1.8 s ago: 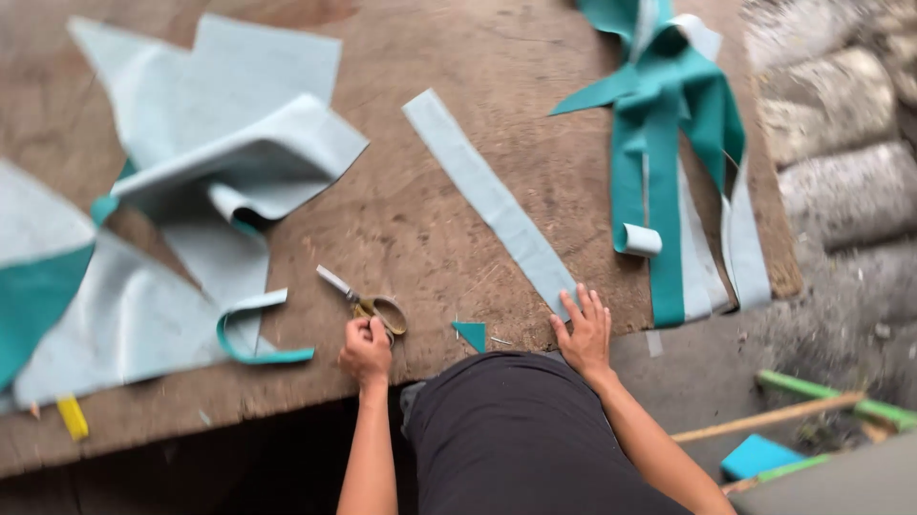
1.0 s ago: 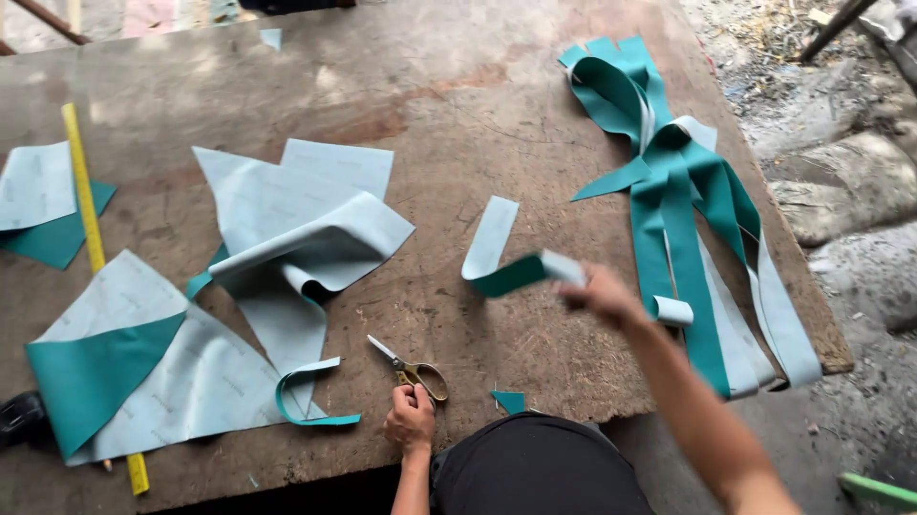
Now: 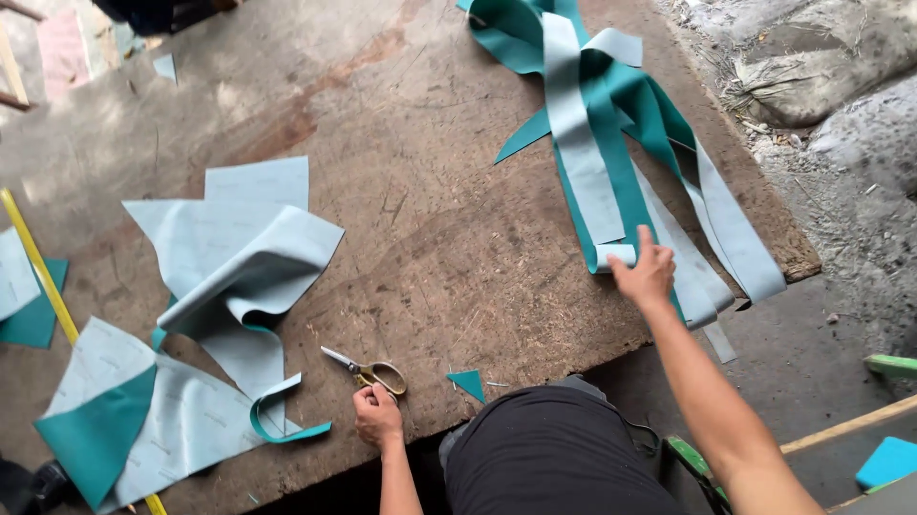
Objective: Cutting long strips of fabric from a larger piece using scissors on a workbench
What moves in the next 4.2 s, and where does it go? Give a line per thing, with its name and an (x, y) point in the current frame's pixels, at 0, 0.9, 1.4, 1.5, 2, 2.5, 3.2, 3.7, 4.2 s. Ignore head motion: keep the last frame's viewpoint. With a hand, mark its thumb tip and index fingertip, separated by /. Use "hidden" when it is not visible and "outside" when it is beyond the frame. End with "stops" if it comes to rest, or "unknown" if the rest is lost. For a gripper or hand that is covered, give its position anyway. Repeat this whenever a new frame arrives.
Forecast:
long pale blue and teal fabric strip: (572, 132) (572, 143) (572, 173) stops
brass-handled scissors: (365, 373) (374, 372) (370, 367) (369, 366) (381, 363) (384, 375) stops
narrow curled fabric scrap: (258, 419) (258, 419) (258, 419) (258, 419) (258, 419) (258, 419) (219, 435) (207, 513) (207, 513)
triangular teal and pale blue fabric piece: (143, 422) (143, 422) (143, 422) (143, 422) (143, 422) (143, 422) (143, 422) (143, 422) (158, 395)
left hand: (375, 385)/(373, 390) (390, 381)/(381, 387) (385, 374)/(381, 383) (387, 365)/(381, 382) (407, 371)/(392, 380) (320, 396)/(309, 400) (258, 408)/(252, 400) (157, 433)/(119, 441) (189, 435)/(156, 441)
right hand: (611, 255)/(643, 227) (586, 255)/(602, 223) (580, 247)/(607, 211) (574, 247)/(599, 213) (579, 250)/(610, 217) (544, 296)/(558, 273) outside unknown

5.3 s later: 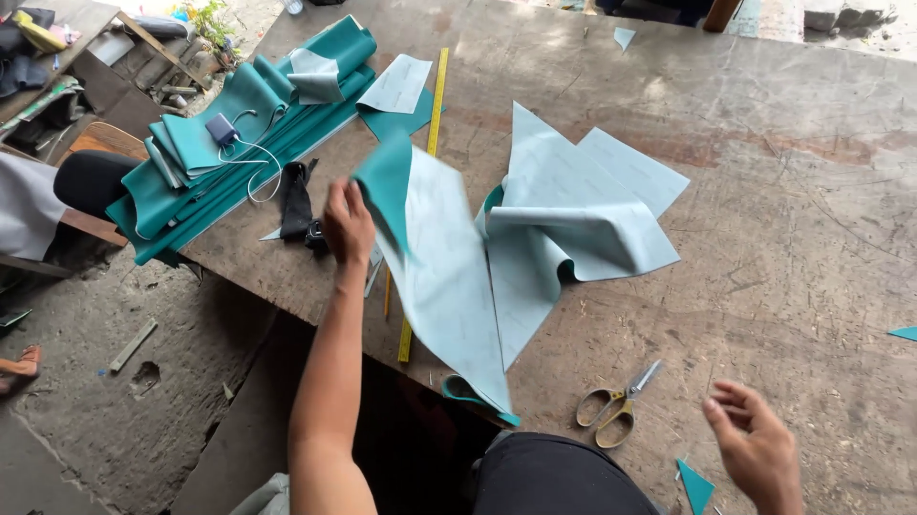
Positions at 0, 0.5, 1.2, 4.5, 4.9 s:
triangular teal and pale blue fabric piece: (437, 265) (622, 225) (811, 471) hidden hidden
left hand: (355, 187)/(358, 192) (752, 317)/(766, 307) (568, 313)/(533, 279) outside outside
right hand: (707, 409)/(713, 389) (711, 377)/(895, 299) outside outside outside

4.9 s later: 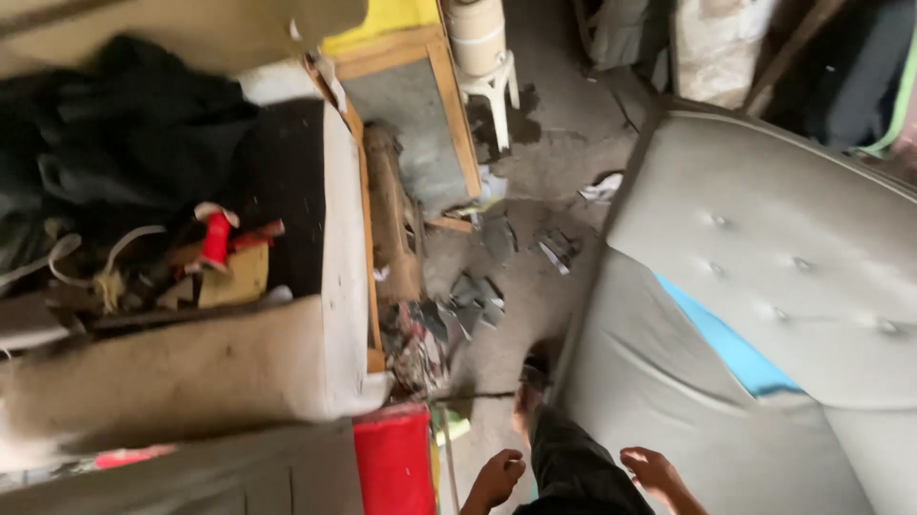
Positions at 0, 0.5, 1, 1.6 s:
left hand: (521, 452)/(520, 448) (485, 207)/(478, 211) outside outside
right hand: (619, 448)/(617, 445) (574, 208)/(574, 213) (568, 92)/(569, 92) outside

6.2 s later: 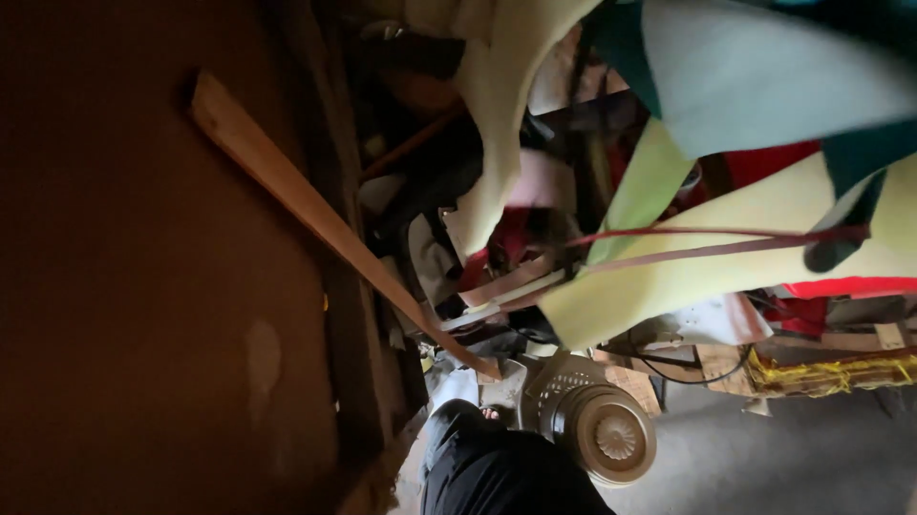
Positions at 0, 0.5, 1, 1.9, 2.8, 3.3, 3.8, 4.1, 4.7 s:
wrinkled teal fabric sheet with pale backing: (781, 79) hidden hidden outside outside outside outside outside outside

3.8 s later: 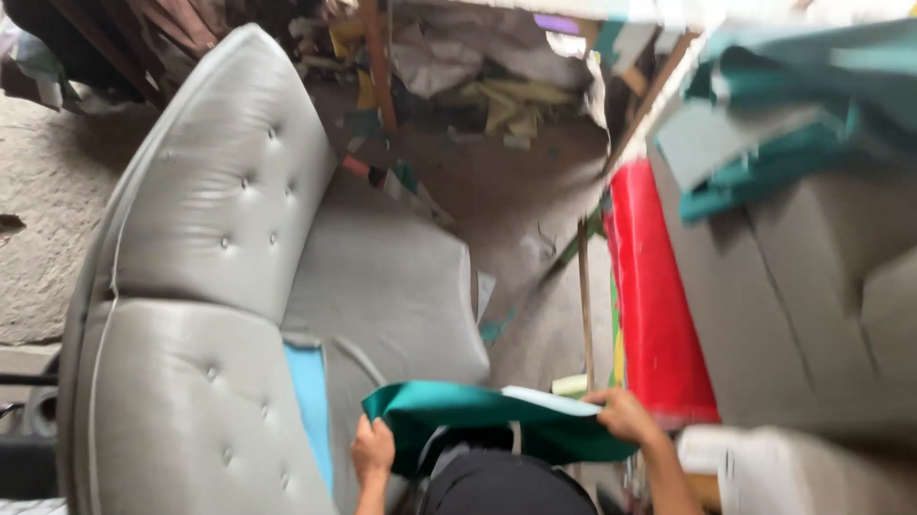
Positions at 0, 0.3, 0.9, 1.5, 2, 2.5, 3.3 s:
wrinkled teal fabric sheet with pale backing: (494, 419) (478, 301) (506, 21) outside outside outside outside
left hand: (376, 419)/(374, 420) (380, 318)/(383, 322) (425, 97)/(419, 100) outside outside outside outside
right hand: (604, 418)/(575, 407) (583, 258)/(569, 257) outside outside outside outside outside

